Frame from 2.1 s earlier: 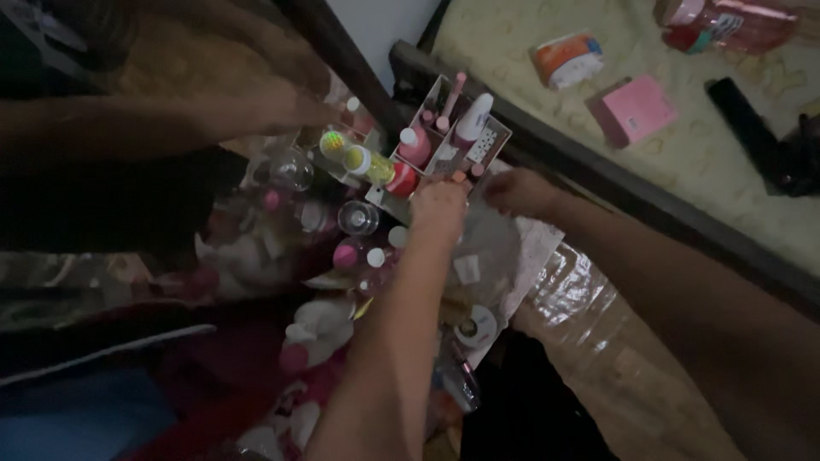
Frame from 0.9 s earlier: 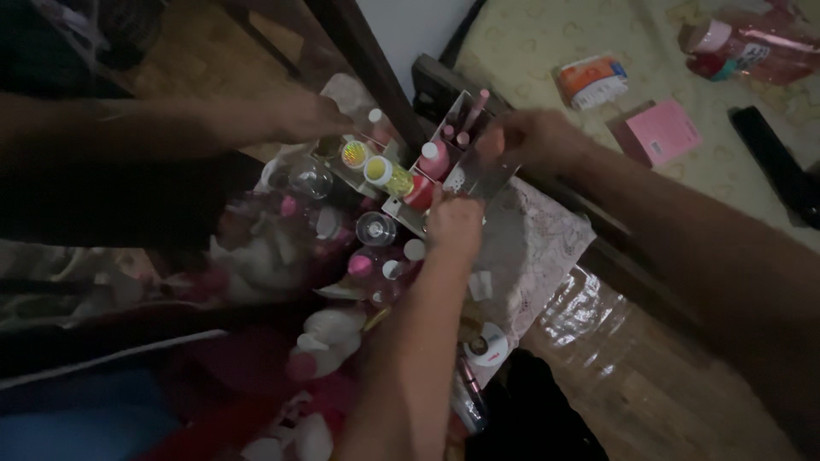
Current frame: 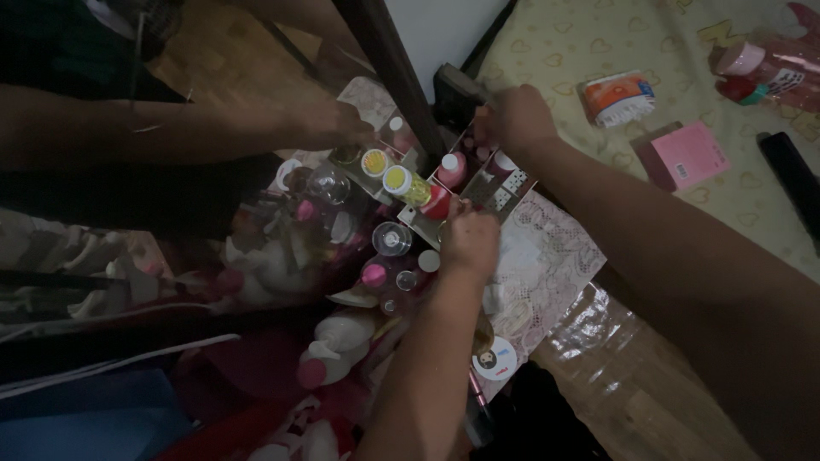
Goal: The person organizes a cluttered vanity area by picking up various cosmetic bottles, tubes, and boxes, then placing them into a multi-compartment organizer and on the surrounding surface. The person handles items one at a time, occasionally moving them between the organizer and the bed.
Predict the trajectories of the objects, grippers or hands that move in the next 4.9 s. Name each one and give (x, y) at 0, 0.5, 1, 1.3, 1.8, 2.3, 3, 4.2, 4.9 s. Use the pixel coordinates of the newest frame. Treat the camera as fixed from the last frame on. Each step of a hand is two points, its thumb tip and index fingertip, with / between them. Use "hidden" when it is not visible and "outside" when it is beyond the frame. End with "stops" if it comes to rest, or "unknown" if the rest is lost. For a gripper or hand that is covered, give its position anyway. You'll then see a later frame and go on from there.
left hand: (487, 227)/(482, 227) (489, 229)/(487, 229) (489, 228)/(490, 229) (489, 229)/(489, 228) (490, 230)/(493, 228) (498, 233)/(489, 226) (499, 231)/(500, 230) (492, 228)/(489, 226) (492, 230)/(499, 228)
right hand: (482, 129)/(486, 136) (490, 121)/(495, 110) (483, 132)/(478, 120) (484, 133)/(479, 126) (490, 135)/(490, 129) (496, 165)/(498, 148) (520, 93)/(519, 80) (476, 138)/(477, 129) (526, 105)/(531, 91)

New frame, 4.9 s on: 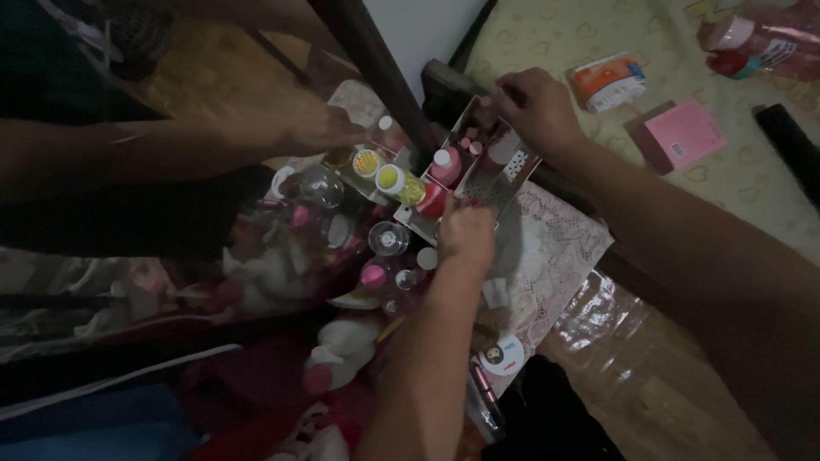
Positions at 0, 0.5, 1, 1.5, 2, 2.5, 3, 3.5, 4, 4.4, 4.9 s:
right hand: (502, 96)/(507, 82) (492, 111)/(505, 104) (491, 114)/(494, 106) (492, 99)/(509, 85) (467, 124)/(468, 118) (460, 143)/(442, 133) (514, 130)/(501, 101) (565, 170)/(555, 157) (531, 187)/(531, 182) (526, 157)/(521, 148) (527, 136)/(523, 131)

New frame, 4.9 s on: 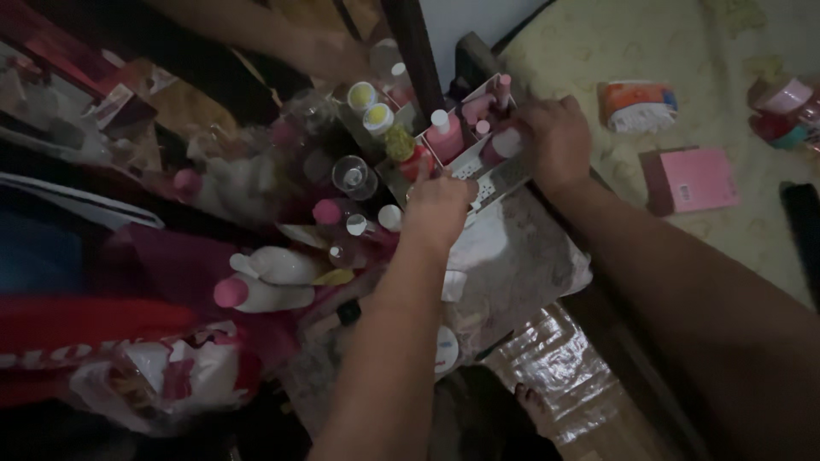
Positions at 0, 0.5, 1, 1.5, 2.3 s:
amber cosmetic bottle: hidden hidden hidden (414, 351) (449, 318)
left hand: (458, 196)/(464, 201) (460, 198)/(466, 202) (462, 204)/(464, 201) (398, 349)/(400, 335) (327, 351)/(322, 338)
right hand: (519, 127)/(516, 120) (523, 108)/(532, 105) (522, 164)/(510, 141) (417, 358)/(427, 337) (440, 321)/(449, 306)

